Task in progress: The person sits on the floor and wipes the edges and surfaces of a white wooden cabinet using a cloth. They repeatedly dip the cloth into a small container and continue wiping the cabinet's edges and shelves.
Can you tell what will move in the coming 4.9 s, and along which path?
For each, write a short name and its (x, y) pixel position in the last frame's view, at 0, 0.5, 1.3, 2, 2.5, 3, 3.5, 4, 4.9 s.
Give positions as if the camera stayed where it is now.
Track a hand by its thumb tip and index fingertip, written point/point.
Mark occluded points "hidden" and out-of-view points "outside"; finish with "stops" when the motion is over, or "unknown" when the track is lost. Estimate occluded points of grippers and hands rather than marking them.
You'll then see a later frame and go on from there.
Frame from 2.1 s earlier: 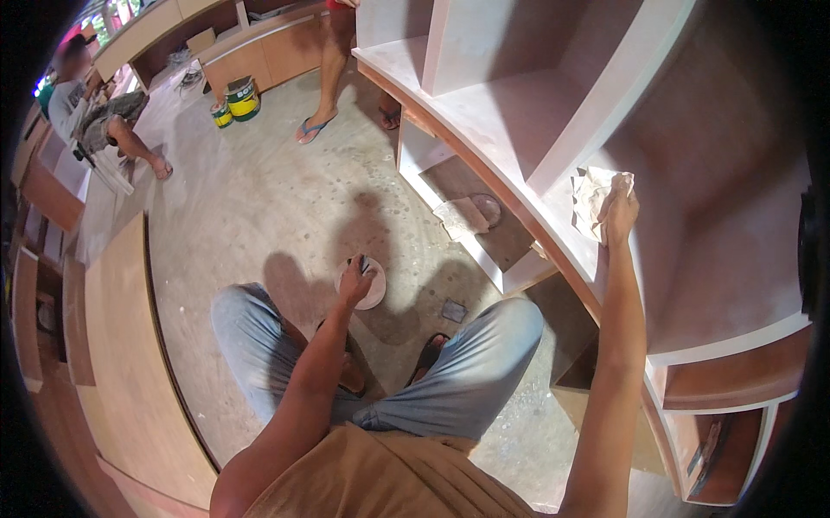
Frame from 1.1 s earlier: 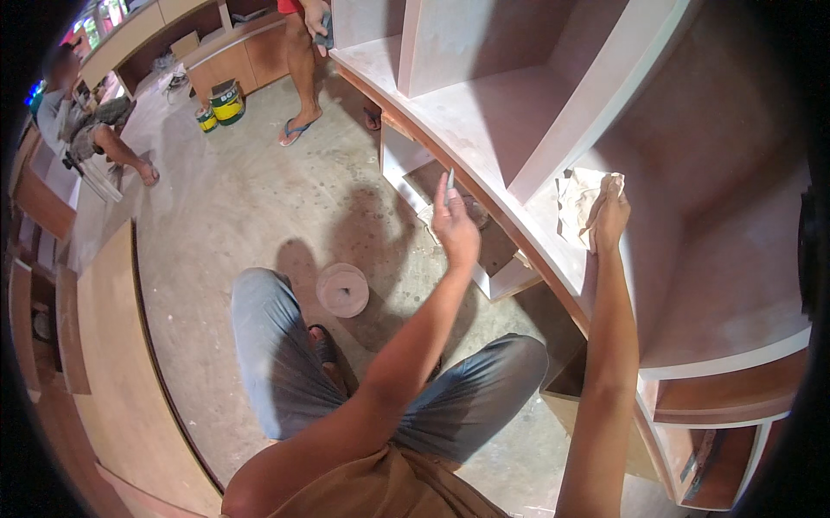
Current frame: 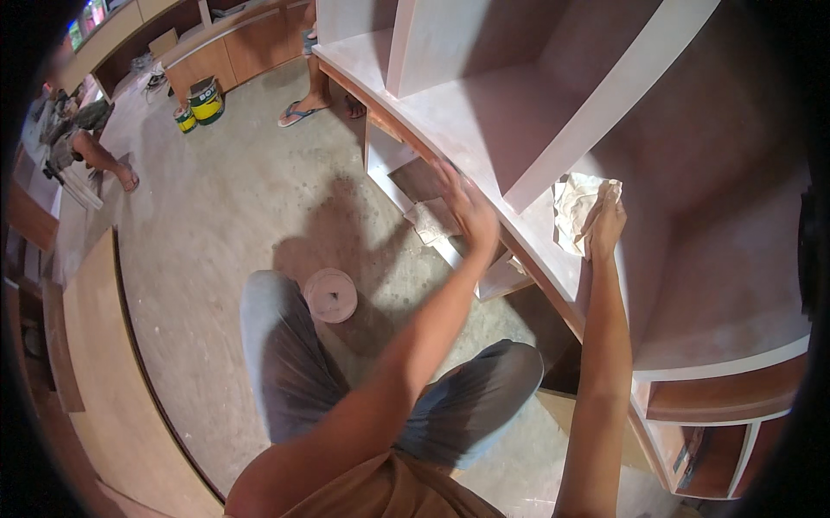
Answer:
folded gray sandpaper: (450, 164) (421, 136) (447, 158) (431, 145) (375, 93) (395, 109) (416, 120) (423, 132) (423, 128)
left hand: (467, 174)/(438, 158) (440, 144)/(414, 134) (455, 163)/(430, 143) (447, 159)/(422, 142) (388, 98)/(367, 93) (416, 125)/(393, 112) (430, 133)/(405, 118) (446, 149)/(416, 131) (443, 141)/(414, 127)
right hand: (615, 188)/(596, 190) (609, 183)/(593, 192) (612, 182)/(594, 190) (607, 179)/(590, 189) (609, 182)/(600, 190) (604, 181)/(595, 190) (608, 182)/(594, 192) (602, 179)/(595, 189) (600, 177)/(593, 189)

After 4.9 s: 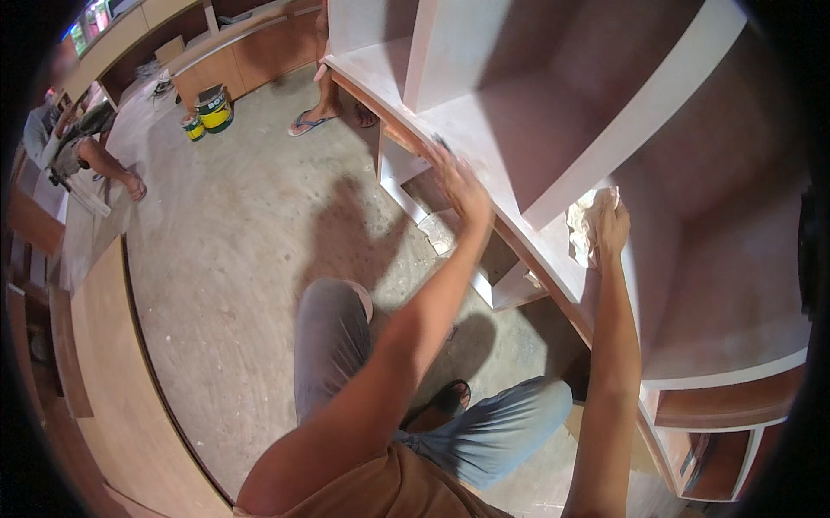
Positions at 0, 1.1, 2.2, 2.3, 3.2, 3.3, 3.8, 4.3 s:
folded gray sandpaper: (441, 144) (399, 115) (377, 106) (406, 118) (526, 239) (502, 206) (487, 197) (526, 233)
left hand: (461, 157)/(432, 141) (425, 135)/(401, 122) (398, 119)/(378, 108) (422, 131)/(400, 118) (537, 249)/(511, 222) (520, 231)/(490, 207) (507, 213)/(476, 197) (542, 253)/(512, 227)

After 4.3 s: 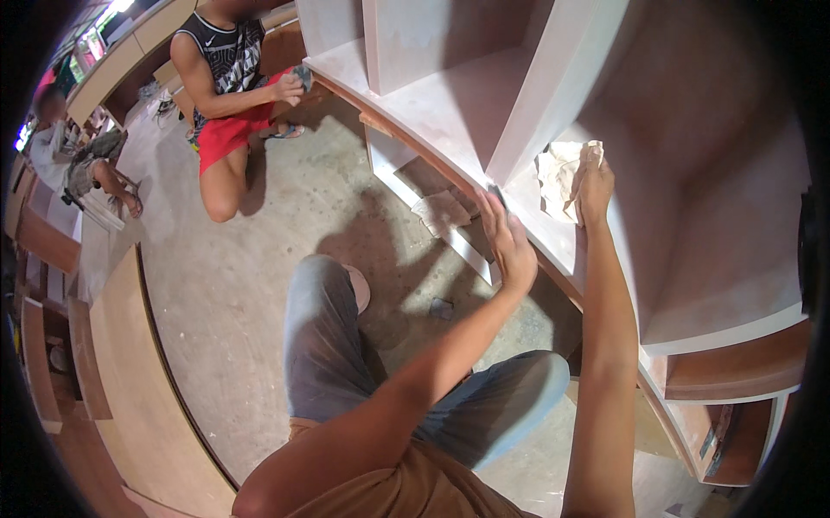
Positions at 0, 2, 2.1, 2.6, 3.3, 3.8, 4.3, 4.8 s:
folded gray sandpaper: (495, 194) (432, 154) (503, 208) (451, 162) (417, 138) (439, 215) (462, 210) (488, 199)
left hand: (514, 213)/(482, 191) (504, 207)/(475, 184) (515, 219)/(486, 195) (479, 186)/(452, 168) (433, 148)/(410, 137) (437, 224)/(437, 214) (452, 207)/(450, 207) (483, 188)/(476, 188)

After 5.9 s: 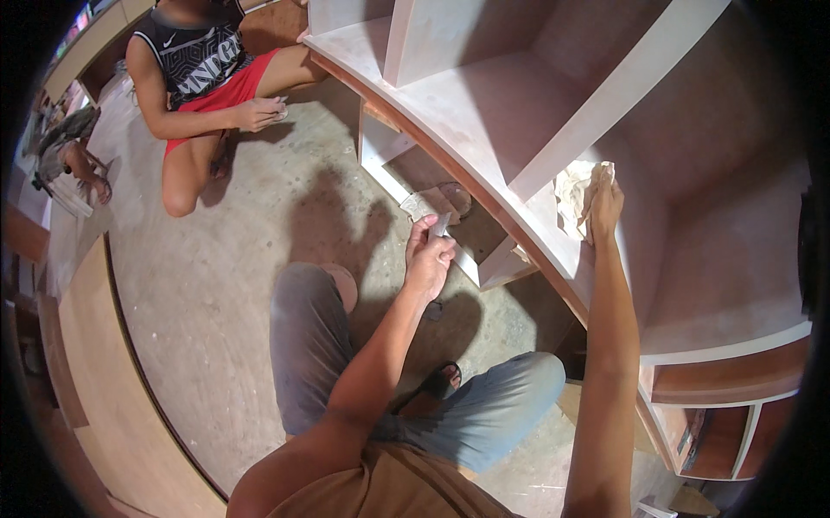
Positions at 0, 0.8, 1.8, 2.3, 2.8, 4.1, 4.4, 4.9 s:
folded gray sandpaper: (440, 227) (456, 233) (449, 148) (422, 123) (431, 134) (393, 99) (396, 107) (453, 146)
left hand: (441, 232)/(436, 218) (458, 242)/(459, 230) (466, 165)/(444, 145) (433, 129)/(410, 118) (447, 147)/(424, 131) (414, 110)/(389, 98) (420, 123)/(395, 110) (473, 160)/(442, 142)

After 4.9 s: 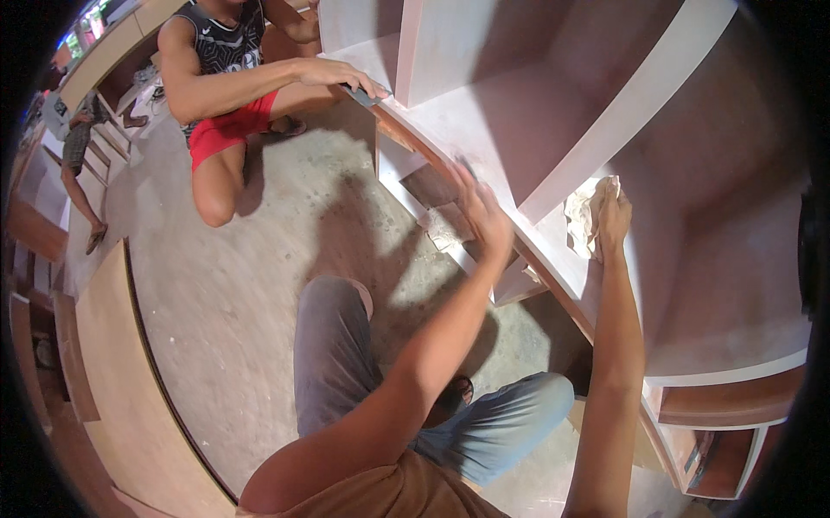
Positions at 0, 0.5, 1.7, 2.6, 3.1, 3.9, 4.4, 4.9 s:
folded gray sandpaper: (464, 166) (523, 237) (512, 230) (495, 212) (480, 204) (494, 205) (507, 221) (495, 214)
left hand: (483, 180)/(454, 162) (531, 247)/(505, 220) (523, 244)/(505, 222) (514, 226)/(488, 204) (496, 214)/(474, 196) (516, 222)/(488, 199) (522, 238)/(498, 213) (519, 232)/(495, 207)

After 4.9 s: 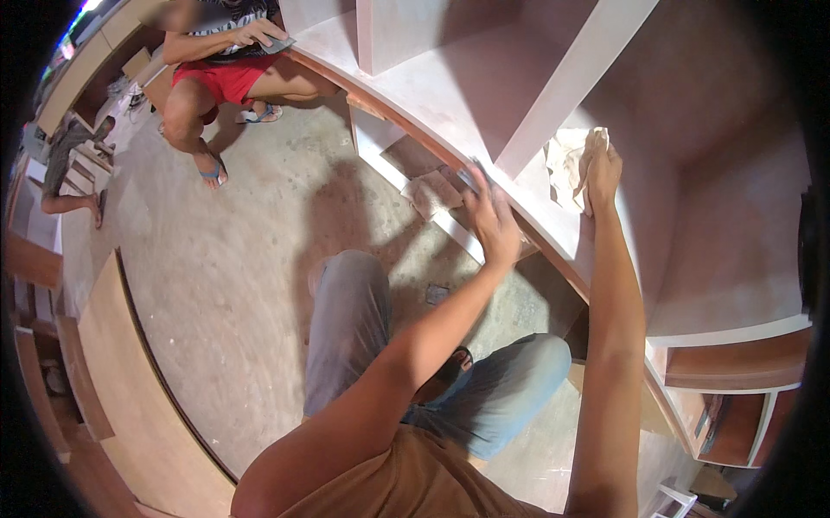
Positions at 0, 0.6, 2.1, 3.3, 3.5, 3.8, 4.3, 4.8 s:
folded gray sandpaper: (471, 174) (460, 155) (467, 160) (430, 125) (345, 84) (355, 84) (414, 114) (441, 150)
left hand: (497, 190)/(471, 167) (479, 165)/(453, 148) (491, 184)/(465, 163) (446, 141)/(435, 117) (363, 87)/(350, 81) (368, 84)/(357, 77) (424, 110)/(408, 105) (452, 146)/(464, 164)
right hand: (603, 132)/(590, 142) (603, 136)/(588, 147) (603, 134)/(589, 144) (609, 139)/(595, 140) (598, 133)/(587, 140) (609, 139)/(594, 145) (618, 148)/(598, 152) (613, 140)/(597, 140)

